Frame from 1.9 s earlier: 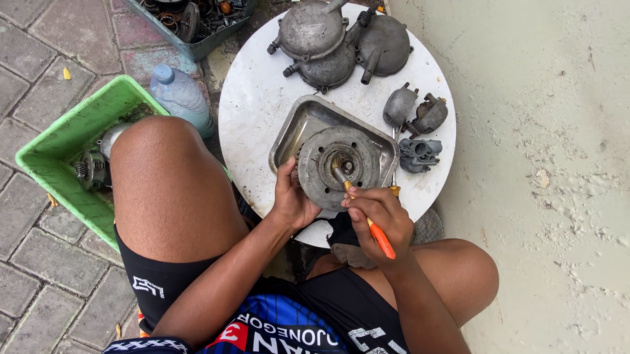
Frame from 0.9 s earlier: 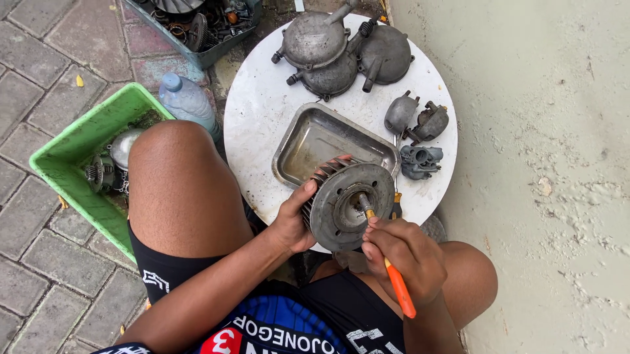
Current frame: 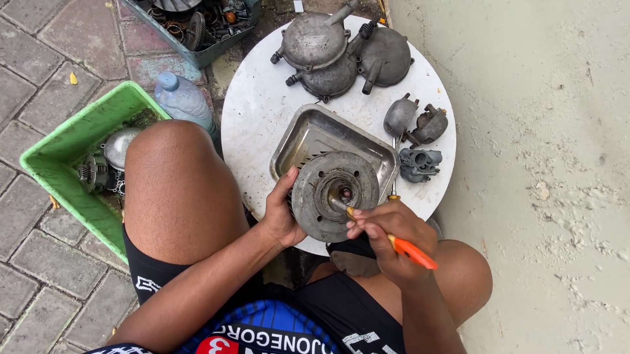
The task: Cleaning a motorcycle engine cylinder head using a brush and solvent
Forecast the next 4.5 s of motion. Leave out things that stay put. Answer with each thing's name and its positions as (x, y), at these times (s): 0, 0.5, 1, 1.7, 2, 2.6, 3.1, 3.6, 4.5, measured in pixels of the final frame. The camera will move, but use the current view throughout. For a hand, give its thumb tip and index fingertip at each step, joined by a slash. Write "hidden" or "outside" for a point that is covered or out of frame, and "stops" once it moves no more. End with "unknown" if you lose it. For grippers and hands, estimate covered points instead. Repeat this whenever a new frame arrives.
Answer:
round finned metal cylinder head: (335, 196) (335, 204) (338, 205) (338, 208) (337, 208) (335, 207) (334, 206) (335, 206) (329, 200)
paintbrush with orange handle: (382, 233) (392, 232) (382, 237) (375, 241) (358, 267) (367, 254) (374, 243) (383, 234) (355, 218)
left hand: (294, 167)/(327, 168) (295, 172)/(331, 175) (304, 174)/(334, 177) (308, 176)/(335, 185) (308, 177)/(336, 179) (307, 175)/(330, 183) (308, 176)/(335, 182) (310, 176)/(328, 176) (311, 179)/(327, 160)
right hand: (366, 224)/(360, 228) (402, 230)/(379, 235) (378, 233)/(370, 228) (371, 242)/(361, 232) (351, 269)/(342, 263) (362, 254)/(351, 253) (377, 237)/(359, 235) (380, 229)/(362, 230) (329, 204)/(328, 198)

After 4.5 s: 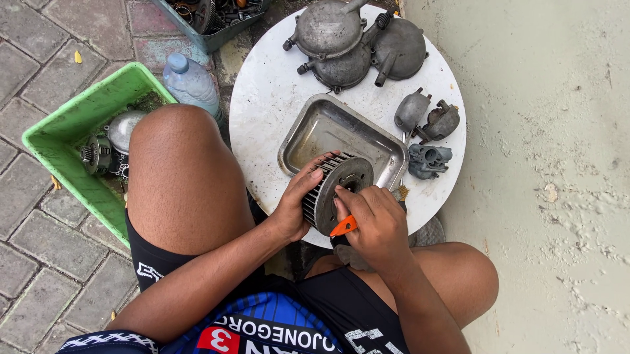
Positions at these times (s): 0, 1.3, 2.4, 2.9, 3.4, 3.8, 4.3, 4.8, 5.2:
round finned metal cylinder head: (337, 193) (336, 193) (336, 194) (335, 195) (331, 187) (329, 189) (327, 181) (325, 178) (316, 170)
paintbrush with orange handle: (364, 212) (411, 199) (368, 244) (381, 231) (373, 234) (382, 221) (364, 222) (377, 228) (389, 225)
left hand: (321, 170)/(336, 152) (311, 169)/(335, 148) (307, 166)/(338, 156) (310, 164)/(332, 157) (292, 156)/(324, 157) (293, 152)/(323, 151) (295, 162)/(318, 151) (287, 155)/(317, 151) (273, 151)/(306, 145)
right hand: (338, 196)/(338, 191) (407, 193)/(407, 168) (363, 249)/(353, 239) (374, 229)/(365, 218) (366, 235)/(357, 227) (377, 215)/(365, 217) (352, 217)/(347, 216) (369, 224)/(367, 225) (390, 216)/(372, 218)

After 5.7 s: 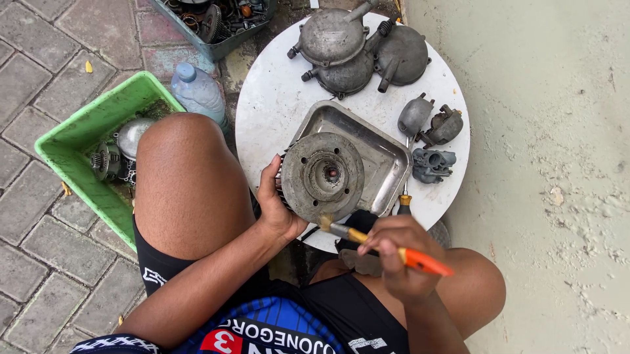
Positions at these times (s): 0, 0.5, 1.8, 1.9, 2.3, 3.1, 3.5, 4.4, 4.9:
round finned metal cylinder head: (321, 177) (321, 178) (334, 194) (336, 196) (337, 196) (338, 194) (337, 196) (333, 194) (332, 191)
paintbrush with orange handle: (385, 248) (399, 227) (409, 201) (395, 211) (375, 223) (372, 236) (357, 252) (372, 223) (372, 215)
left hand: (276, 158)/(311, 152) (277, 155)/(313, 151) (296, 164)/(326, 164) (304, 158)/(335, 158) (307, 170)/(332, 155) (307, 165)/(333, 169) (303, 165)/(333, 170) (302, 163)/(328, 164) (306, 161)/(327, 155)
right hand: (385, 242)/(372, 247) (397, 221)/(389, 222) (406, 198)/(397, 195) (394, 208)/(380, 203) (372, 220)/(359, 218) (374, 228)/(360, 226) (351, 255)/(341, 249) (359, 214)/(357, 221) (365, 204)/(361, 211)

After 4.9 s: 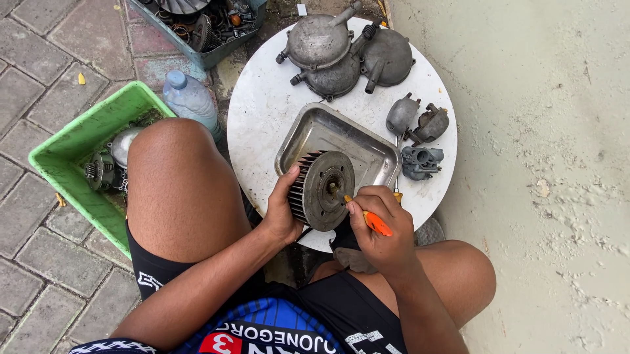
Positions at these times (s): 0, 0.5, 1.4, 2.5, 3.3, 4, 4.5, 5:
round finned metal cylinder head: (323, 191) (319, 188) (319, 187) (327, 194) (323, 192) (313, 176) (312, 202) (314, 201)
paintbrush with orange handle: (360, 210) (351, 211) (381, 202) (382, 220) (374, 194) (388, 189) (372, 240) (363, 277)
left hand: (296, 163)/(317, 156) (288, 163)/(311, 152) (279, 158)/(312, 158) (298, 191)/(319, 153) (293, 157)/(327, 166) (281, 142)/(332, 148) (297, 165)/(332, 168) (284, 170)/(313, 174)
right hand: (353, 200)/(350, 207) (339, 201)/(339, 207) (385, 188)/(364, 203) (377, 215)/(366, 211) (383, 193)/(366, 188) (402, 186)/(386, 179) (373, 246)/(361, 229) (361, 281)/(352, 266)

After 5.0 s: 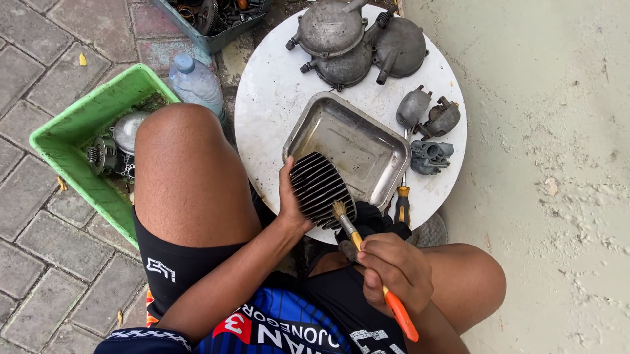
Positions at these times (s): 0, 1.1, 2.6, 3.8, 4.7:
paintbrush with orange handle: (373, 268) (406, 252) (399, 258) (422, 216) (405, 241)
left hand: (291, 158)/(320, 163) (281, 163)/(300, 167) (285, 162)/(301, 173) (287, 160)/(301, 169) (285, 162)/(298, 161)
right hand: (371, 272)/(362, 257) (395, 237)/(389, 244) (381, 236)/(382, 253) (419, 193)/(408, 213) (399, 218)/(391, 240)

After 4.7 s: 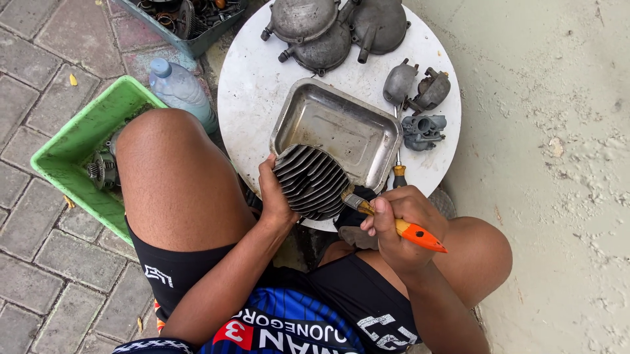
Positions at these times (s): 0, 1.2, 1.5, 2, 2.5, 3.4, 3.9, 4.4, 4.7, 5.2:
paintbrush with orange handle: (392, 220) (400, 220) (390, 230) (401, 235) (415, 215) (399, 234) (409, 235) (401, 234) (402, 227) (401, 226)
left hand: (272, 156)/(287, 154) (277, 157)/(295, 159) (279, 156)/(299, 160) (279, 158)/(294, 160) (279, 159)/(294, 160) (278, 161)/(294, 163) (283, 161)/(294, 168) (280, 164)/(294, 166) (283, 165)/(292, 168) (285, 163)/(296, 164)
right hand: (383, 198)/(379, 221) (392, 199)/(386, 223) (382, 208)/(379, 232) (395, 216)/(385, 234) (407, 193)/(396, 212) (387, 211)/(383, 233) (404, 213)/(394, 230) (391, 211)/(385, 232) (397, 206)/(386, 226) (398, 205)/(386, 223)

